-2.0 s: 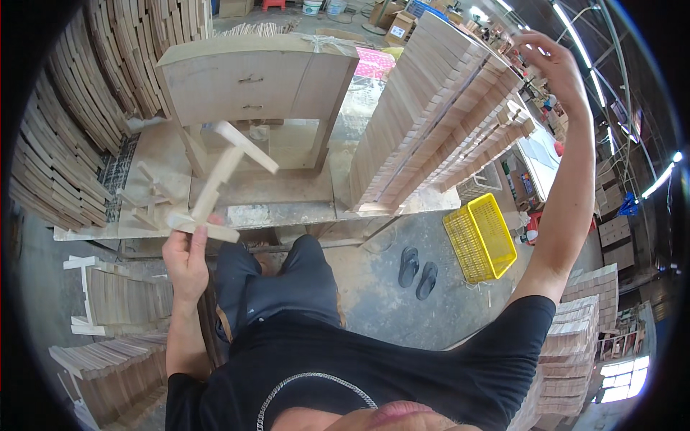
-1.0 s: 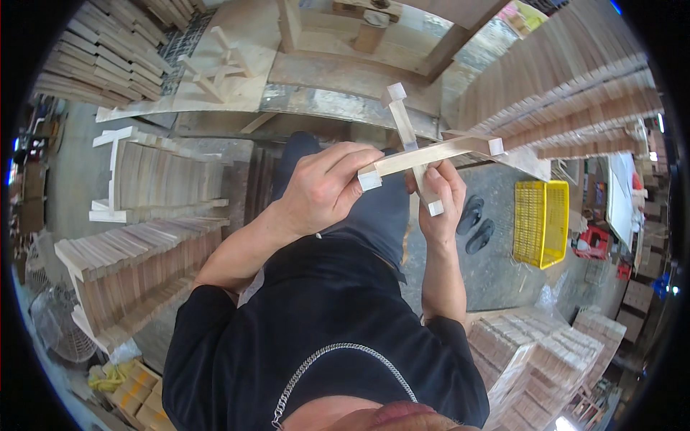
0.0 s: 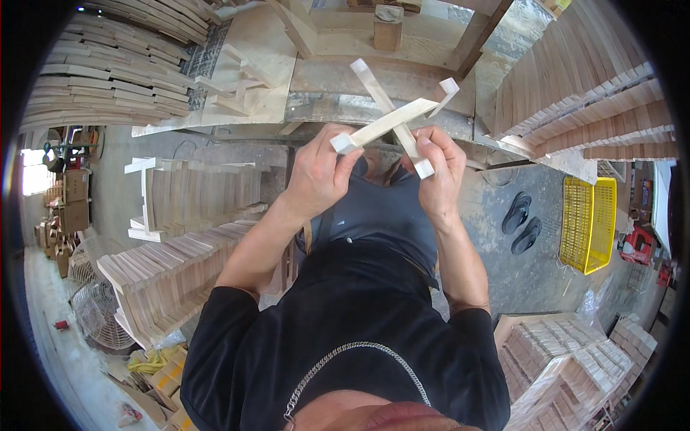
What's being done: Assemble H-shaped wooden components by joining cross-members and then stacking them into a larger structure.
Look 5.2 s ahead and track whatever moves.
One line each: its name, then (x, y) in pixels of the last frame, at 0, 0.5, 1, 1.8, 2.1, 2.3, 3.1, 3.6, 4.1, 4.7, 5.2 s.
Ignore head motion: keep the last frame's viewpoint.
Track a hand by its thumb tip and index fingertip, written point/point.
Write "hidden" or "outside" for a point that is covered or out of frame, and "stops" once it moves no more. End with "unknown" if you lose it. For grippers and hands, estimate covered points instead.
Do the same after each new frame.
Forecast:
H-shaped wooden piece: (394, 119) (376, 58) (376, 15) (380, 18) (382, 16) (382, 14) (237, 99) (214, 68) (232, 79) stops
H-shaped wooden piece: (392, 116) (380, 60) (396, 20) (391, 19) (391, 18) (391, 15) (237, 98) (219, 67) (233, 80) stops
left hand: (360, 150)/(355, 137) (354, 92)/(344, 81) (368, 34)/(361, 30) (370, 26)/(359, 24) (366, 24)/(356, 23) (369, 24)/(358, 25) (233, 119)/(249, 116) (268, 99)/(230, 104) (260, 102)/(242, 100) (244, 217)/(220, 206) (134, 321)/(125, 321)
right hand: (423, 137)/(409, 139) (415, 75)/(397, 80) (428, 30)/(411, 33) (484, 186)/(489, 195) (489, 187)/(493, 197) (483, 187)/(488, 200) (324, 82)/(311, 67) (248, 36)/(248, 32) (274, 83)/(280, 63) (286, 83)/(288, 70) (275, 139)/(283, 132)

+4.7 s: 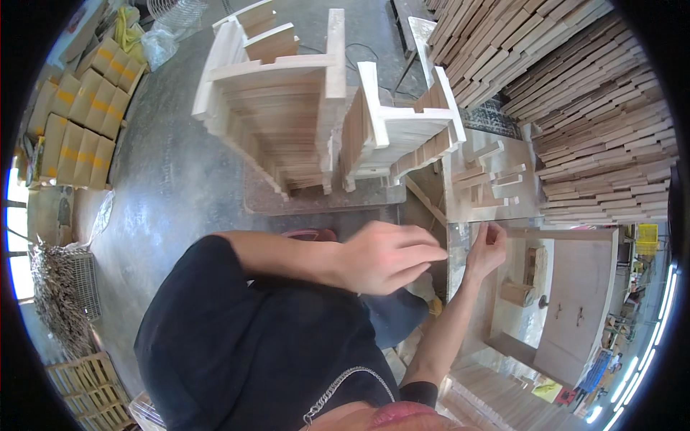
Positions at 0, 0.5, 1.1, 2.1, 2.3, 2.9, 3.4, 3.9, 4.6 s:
H-shaped wooden piece: (270, 67) (264, 51) (488, 269) (490, 335) (453, 377) (463, 328) (455, 322) (488, 305) (517, 294)
H-shaped wooden piece: hidden hidden hidden outside (419, 388) (463, 338) (465, 327) (489, 305) (511, 307)
left hand: (425, 267)/(444, 254) (234, 61)/(231, 41) (450, 295)/(456, 289) (471, 333)/(493, 324) (439, 374)/(459, 369) (455, 329)/(456, 324) (445, 321)/(454, 316) (477, 305)/(482, 298) (515, 291)/(518, 282)
right hand: (482, 224)/(491, 223) (463, 255)/(467, 261) outside outside (411, 392)/(406, 387) (452, 356)/(441, 353) (453, 347)/(445, 341) (487, 330)/(475, 318) (518, 325)/(507, 311)

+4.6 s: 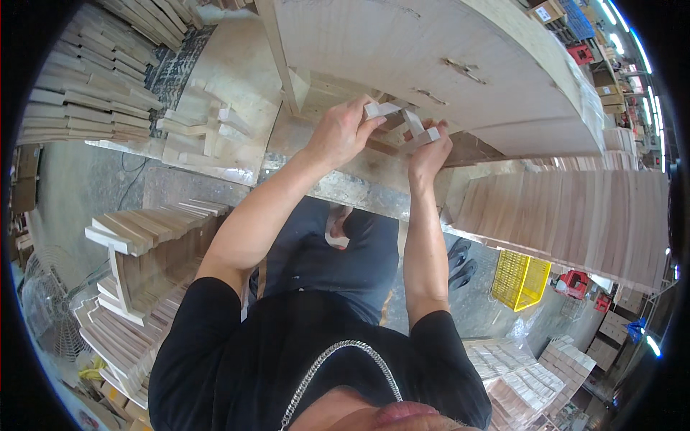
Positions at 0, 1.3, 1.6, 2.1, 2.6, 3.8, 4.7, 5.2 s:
H-shaped wooden piece: (392, 109) (396, 95) (382, 137) (250, 188) (194, 105) (201, 119) stops
H-shaped wooden piece: (412, 119) (404, 99) (385, 138) (252, 187) (198, 105) (201, 119) stops
H-shaped wooden piece: hidden hidden hidden hidden hidden (118, 354) (216, 289) (403, 303)
left hand: (382, 118)/(372, 106) (382, 92)/(370, 81) (359, 132)/(348, 121) (223, 181)/(224, 169) (224, 149)/(207, 146) (243, 321)/(227, 321) (178, 353)/(155, 358) (340, 288)/(373, 296)
right hand: (444, 121)/(415, 124) (433, 289)/(433, 289) (423, 286)/(426, 279) (340, 181)/(343, 162) (227, 70)/(233, 60) (150, 247)/(140, 241) (264, 336)/(254, 313) (436, 330)/(441, 312)

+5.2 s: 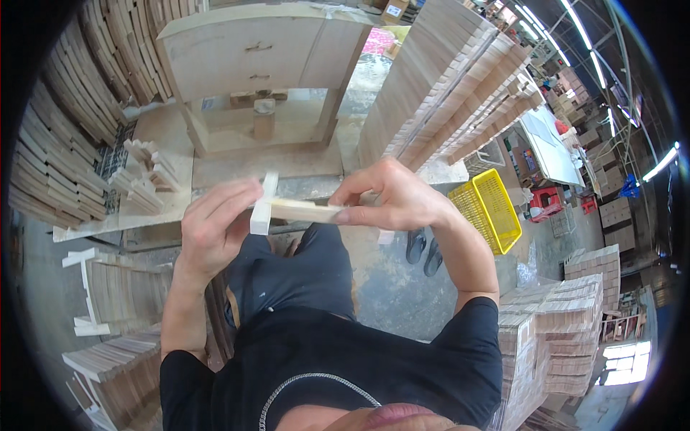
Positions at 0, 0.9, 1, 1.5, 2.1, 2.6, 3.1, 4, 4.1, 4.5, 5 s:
H-shaped wooden piece: (307, 211) (219, 153) (208, 144) (328, 201) (293, 194) (284, 176) (264, 115) (261, 111) (261, 110) (261, 107) (247, 165)
H-shaped wooden piece: hidden (610, 52) (616, 172) (328, 202) (293, 191) (281, 176) (273, 115) (269, 111) (268, 111) (268, 107) (251, 179)
left hand: (246, 213)/(259, 187) (194, 202)/(188, 188) (187, 199)/(179, 187) (290, 233)/(281, 217) (267, 225)/(257, 215) (254, 206)/(245, 196) (249, 137)/(238, 135) (246, 129)/(237, 124) (244, 128)/(235, 124) (244, 123)/(236, 120) (218, 191)/(222, 184)
right hand: (345, 212)/(341, 199) (590, 73)/(590, 65) (596, 180)/(594, 169) (343, 222)/(335, 228) (312, 204)/(303, 211) (303, 178)/(291, 192) (298, 106)/(281, 123) (348, 189)/(344, 193) (348, 194)/(345, 198) (331, 210)/(332, 209) (314, 170)/(288, 156)

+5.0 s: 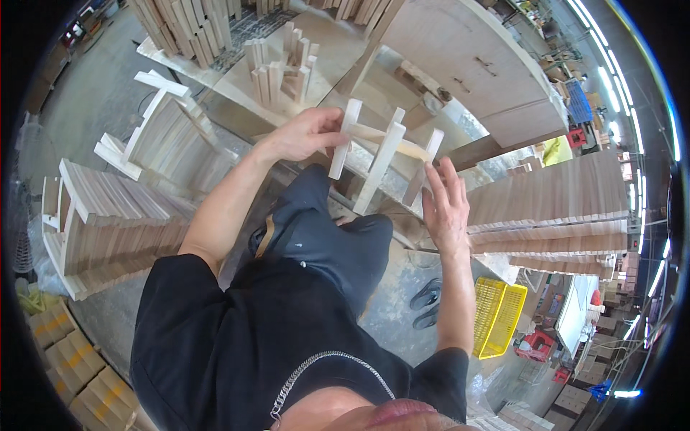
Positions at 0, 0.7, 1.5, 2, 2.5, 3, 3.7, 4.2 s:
H-shaped wooden piece: (388, 141) (310, 51) (288, 37) (290, 44) (280, 58) (276, 58) (280, 63) (276, 63)
H-shaped wooden piece: (383, 156) (311, 54) (288, 34) (286, 40) (276, 52) (271, 54) (276, 58) (274, 60)
left hand: (346, 141)/(352, 137) (280, 101)/(250, 85) (284, 101)/(263, 89) (286, 102)/(265, 89) (285, 103)/(263, 91) (302, 110)/(256, 91) (303, 104)/(256, 89) (294, 99)/(259, 85)
right hand: (436, 193)/(431, 167) (369, 76)/(370, 71) (335, 32)/(332, 31) (332, 36)/(329, 35) (319, 51)/(322, 50) (316, 37)/(322, 32) (325, 49)/(330, 49) (331, 42)/(325, 52)

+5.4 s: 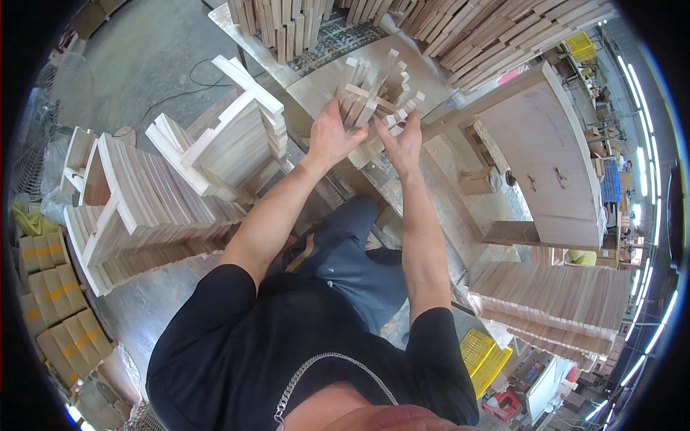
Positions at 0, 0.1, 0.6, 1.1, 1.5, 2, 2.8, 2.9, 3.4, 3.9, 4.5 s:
H-shaped wooden piece: (372, 97) (373, 98) (386, 99) (372, 89) stops
H-shaped wooden piece: (216, 125) (216, 125) (216, 125) (216, 125) (216, 125) (214, 103) (436, 286) (437, 281) (437, 251) (461, 227) (489, 178)
H-shaped wooden piece: hidden hidden hidden hidden hidden (604, 381) (439, 269) (439, 267) (435, 247) (460, 225) (487, 186)
left hand: (365, 126)/(342, 102) (366, 126)/(344, 102) (371, 119)/(349, 94) (348, 149)/(327, 126) (198, 157)/(189, 140) (210, 116)/(202, 117) (415, 288)/(421, 274) (418, 282)/(422, 272) (427, 249)/(424, 250) (447, 219)/(445, 219) (475, 175)/(468, 166)
right hand: (376, 122)/(399, 109) (377, 124)/(401, 109) (429, 261)/(444, 245) (616, 344)/(624, 336) (622, 303)/(627, 293) (585, 391)/(594, 387) (429, 293)/(434, 284) (428, 290)/(432, 281) (432, 266)/(431, 259) (456, 240)/(451, 237) (501, 194)/(488, 190)

